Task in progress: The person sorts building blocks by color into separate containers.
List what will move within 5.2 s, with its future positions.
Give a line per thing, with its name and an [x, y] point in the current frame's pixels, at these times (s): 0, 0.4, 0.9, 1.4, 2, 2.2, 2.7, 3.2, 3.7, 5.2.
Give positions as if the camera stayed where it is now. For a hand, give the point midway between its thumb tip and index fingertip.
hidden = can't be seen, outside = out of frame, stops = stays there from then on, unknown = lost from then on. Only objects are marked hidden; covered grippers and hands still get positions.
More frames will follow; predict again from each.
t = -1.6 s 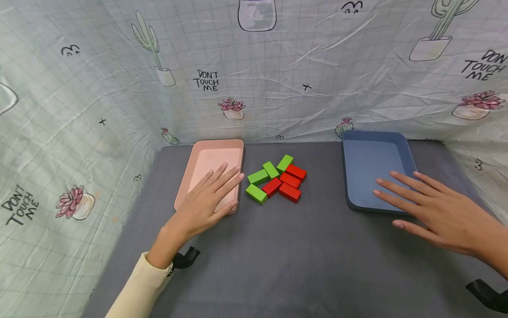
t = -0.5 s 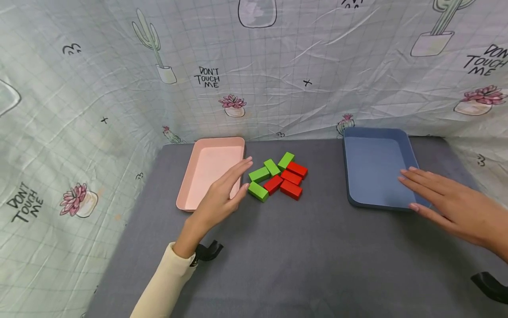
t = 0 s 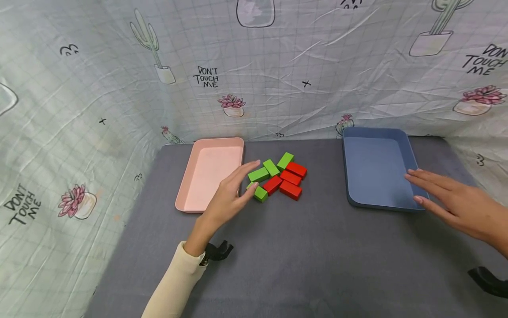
red block: [272, 185] [272, 185] [272, 185] [272, 185] [272, 185] [274, 183] [273, 183] [273, 187] [274, 190] [283, 186]
red block: [291, 190] [291, 190] [291, 190] [291, 190] [291, 190] [291, 190] [291, 190] [293, 192] [294, 193] [302, 195]
left hand: [258, 174] [266, 179] [271, 183] [275, 182] [277, 181] [277, 181] [274, 185] [273, 187] [275, 192] [284, 188]
right hand: [410, 187] [410, 185] [417, 188] [424, 177] [420, 177] [419, 178] [416, 181] stops

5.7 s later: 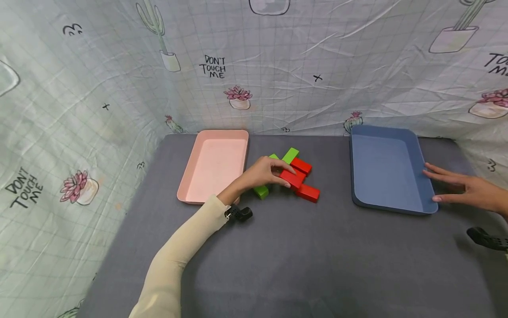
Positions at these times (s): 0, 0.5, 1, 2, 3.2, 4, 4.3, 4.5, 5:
red block: [291, 180] [296, 180] [305, 178] [322, 174] [339, 167] [365, 179] [371, 178] [374, 176] [376, 172]
left hand: [292, 182] [297, 181] [305, 178] [322, 173] [339, 167] [365, 179] [371, 177] [374, 176] [377, 172]

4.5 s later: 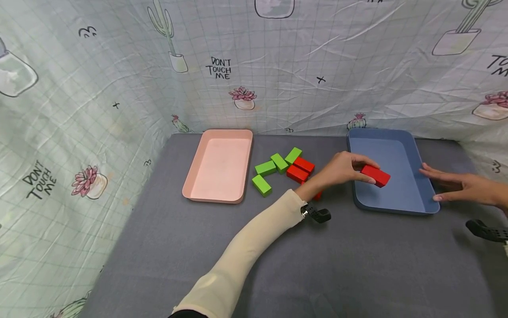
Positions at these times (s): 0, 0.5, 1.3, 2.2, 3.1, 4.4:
red block: [376, 176] [378, 173] [393, 179] [402, 178] [401, 187] [397, 196]
left hand: [376, 176] [379, 172] [392, 178] [403, 177] [401, 187] [392, 195]

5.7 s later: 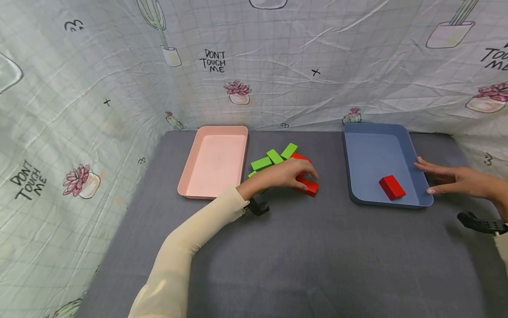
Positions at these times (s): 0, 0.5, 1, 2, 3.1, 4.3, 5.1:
left hand: [312, 186] [306, 189] [308, 198] [312, 197] [313, 191] [318, 189] [323, 190]

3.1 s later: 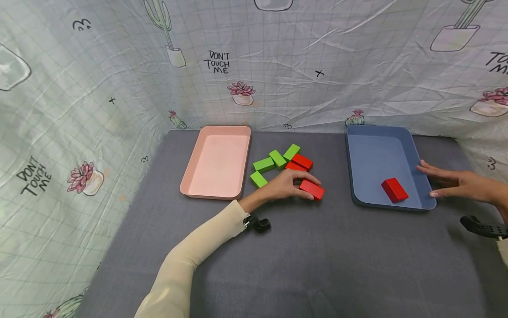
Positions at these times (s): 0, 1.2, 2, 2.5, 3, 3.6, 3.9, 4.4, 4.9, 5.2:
red block: [312, 190] [316, 188] [321, 189] [323, 189] [325, 187] [328, 187] [330, 185] [332, 184] [335, 183] [336, 180]
left hand: [316, 192] [320, 190] [325, 191] [326, 190] [328, 189] [332, 187] [334, 186] [336, 185] [339, 183] [340, 180]

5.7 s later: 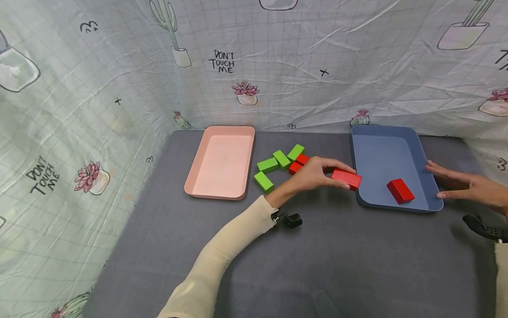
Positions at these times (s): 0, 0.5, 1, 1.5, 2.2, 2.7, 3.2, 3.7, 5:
red block: [347, 179] [353, 180] [358, 180] [362, 179] [369, 175] [373, 173] [377, 172] [383, 177] [386, 180]
left hand: [351, 180] [357, 180] [361, 180] [366, 179] [372, 175] [378, 173] [382, 172] [386, 179] [390, 183]

